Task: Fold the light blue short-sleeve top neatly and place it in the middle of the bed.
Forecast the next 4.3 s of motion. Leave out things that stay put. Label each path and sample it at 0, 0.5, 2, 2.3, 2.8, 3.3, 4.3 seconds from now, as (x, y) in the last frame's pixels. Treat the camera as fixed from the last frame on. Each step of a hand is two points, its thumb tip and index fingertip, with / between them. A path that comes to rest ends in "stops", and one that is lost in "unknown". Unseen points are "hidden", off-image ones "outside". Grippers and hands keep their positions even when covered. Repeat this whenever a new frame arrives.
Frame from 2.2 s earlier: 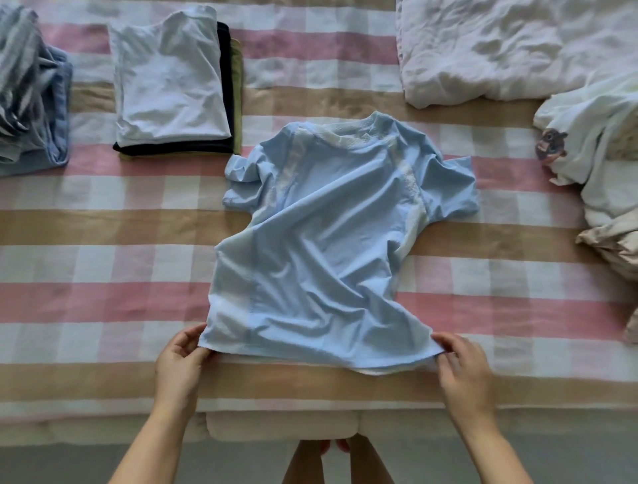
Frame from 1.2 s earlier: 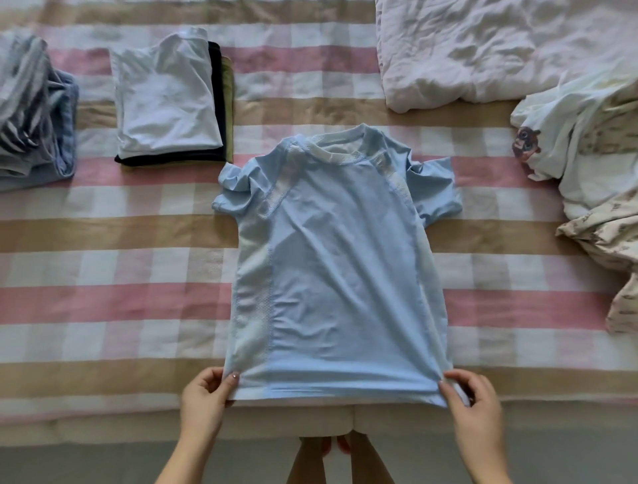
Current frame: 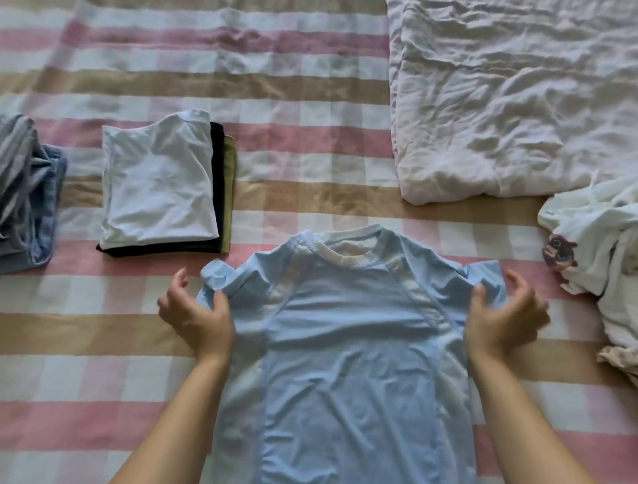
light blue short-sleeve top: (347, 364) (351, 340) (331, 344) (334, 332) (355, 315) (333, 326) (348, 341)
left hand: (217, 290)/(188, 274) (287, 220)/(269, 230) (189, 257)/(180, 262) (223, 307)/(208, 306) (208, 314)/(199, 316) (241, 315)/(241, 308) (281, 237)/(274, 212)
right hand: (482, 283)/(504, 278) (401, 211)/(413, 222) (242, 233)/(245, 229) (202, 266)/(190, 246) (196, 255)/(183, 247) (284, 256)/(267, 247) (323, 298)/(312, 286)

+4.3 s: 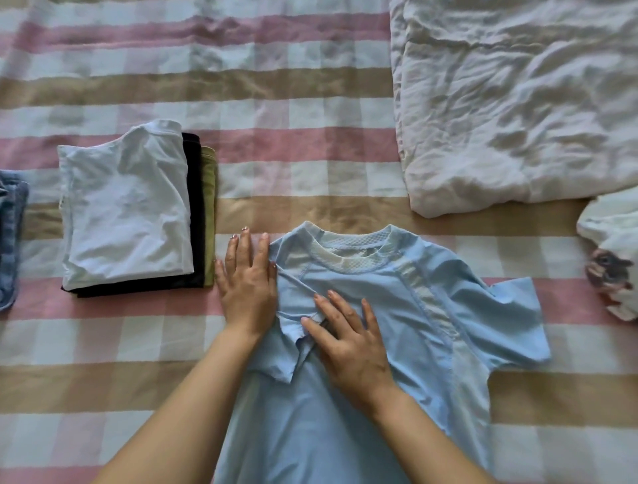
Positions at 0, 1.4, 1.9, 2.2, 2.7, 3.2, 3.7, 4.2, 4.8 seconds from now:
light blue short-sleeve top: (354, 384) (386, 355) (380, 373) (365, 368) (362, 358) (363, 378) (358, 381) (360, 375) (361, 368)
left hand: (271, 262)/(263, 233) (479, 282)/(486, 289) (381, 297)/(388, 290) (395, 328)/(397, 309) (276, 235)/(272, 239) (301, 376)/(304, 371) outside outside outside/(210, 483)
right hand: (322, 335)/(309, 319) (540, 321)/(547, 334) (396, 345)/(402, 335) (409, 326)/(410, 299) (433, 229)/(444, 239) (431, 405)/(428, 401) outside outside (536, 481)/outside

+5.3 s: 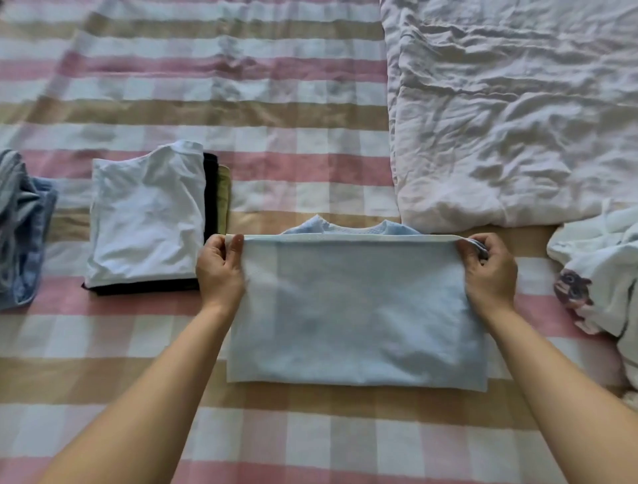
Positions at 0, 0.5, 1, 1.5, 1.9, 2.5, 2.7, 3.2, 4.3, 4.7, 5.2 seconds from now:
light blue short-sleeve top: (354, 304) (356, 305) (355, 323) (349, 391) (336, 399) (337, 392) (324, 395) (281, 397) (147, 303) (137, 204) (148, 216)
left hand: (238, 232)/(238, 252) (240, 279)/(237, 276) (240, 368)/(229, 367) (233, 434)/(209, 415) (445, 374)/(431, 355) (425, 345)/(424, 343) (412, 340)/(414, 337) (243, 344)/(246, 331) (92, 277)/(96, 277) (85, 188)/(89, 188) (105, 263)/(85, 250)
right hand: (461, 240)/(463, 244) (465, 291)/(473, 289) (464, 381)/(466, 388) (472, 455)/(485, 447) (463, 454)/(475, 445) (430, 467)/(457, 465) outside outside (184, 259)/(177, 251) (162, 184)/(154, 179) (196, 265)/(198, 270)

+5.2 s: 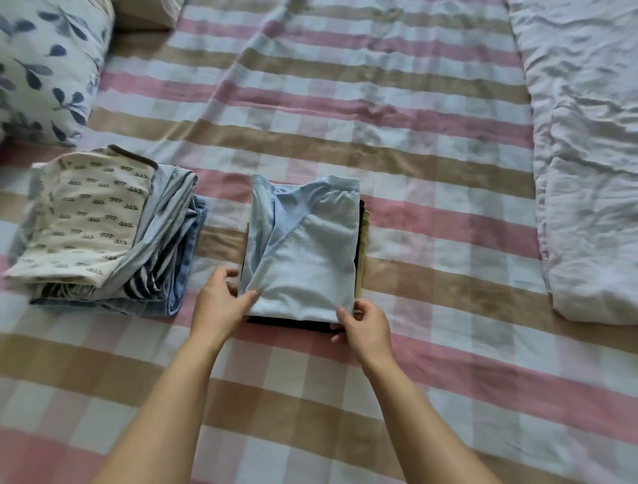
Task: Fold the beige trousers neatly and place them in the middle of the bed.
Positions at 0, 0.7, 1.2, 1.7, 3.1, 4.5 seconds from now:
left hand: (258, 290)/(238, 273) outside outside outside outside outside
right hand: (338, 307)/(338, 311) outside outside outside outside outside

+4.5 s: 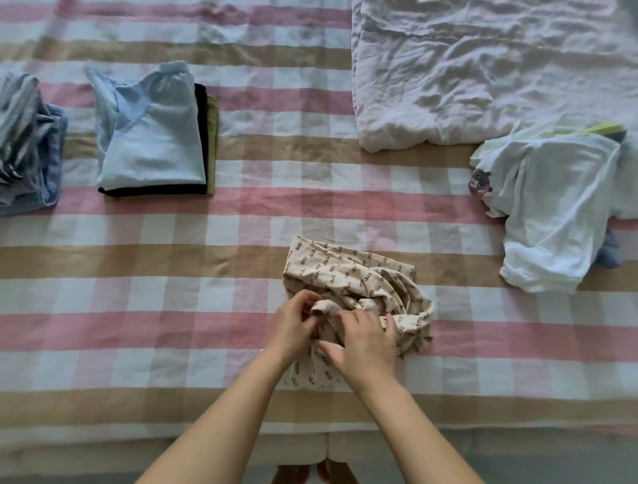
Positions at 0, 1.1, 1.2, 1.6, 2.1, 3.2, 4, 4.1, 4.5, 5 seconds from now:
beige patterned trousers: (354, 299) (326, 318) (324, 320) (246, 340) hidden hidden hidden hidden hidden hidden
left hand: (320, 314)/(323, 300) (285, 334)/(282, 327) (279, 331)/(275, 327) (110, 288)/(114, 262) unknown
right hand: (319, 336)/(336, 307) (335, 318)/(340, 303) (341, 309)/(338, 301) (426, 222)/(410, 195) unknown

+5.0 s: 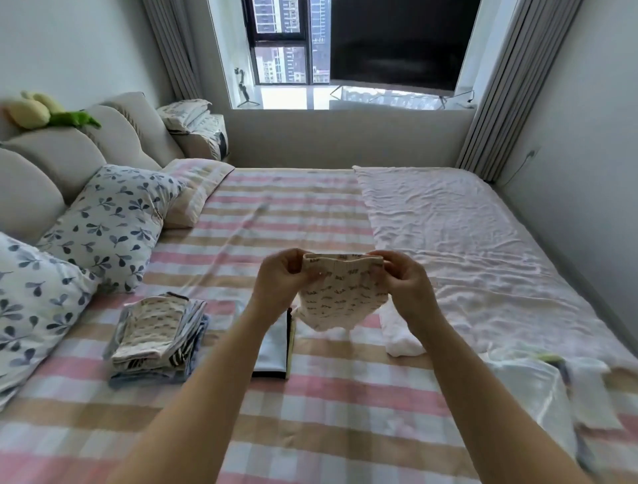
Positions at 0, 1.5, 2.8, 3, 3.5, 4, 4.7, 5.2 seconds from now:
beige patterned trousers: (341, 294) (347, 448) (343, 413) (345, 408) (347, 398) (345, 401) (345, 396) (347, 383)
left hand: (321, 275)/(319, 264) outside (324, 354)/(328, 356) (327, 335)/(328, 337) (334, 324)/(330, 320) (343, 346)/(341, 345) (337, 321)/(340, 318) (339, 310)/(342, 309)
right hand: (374, 266)/(365, 258) outside (360, 348)/(361, 348) (352, 329)/(353, 334) (349, 318)/(354, 320) (332, 320)/(350, 319) (354, 312)/(351, 312) (352, 304)/(356, 306)

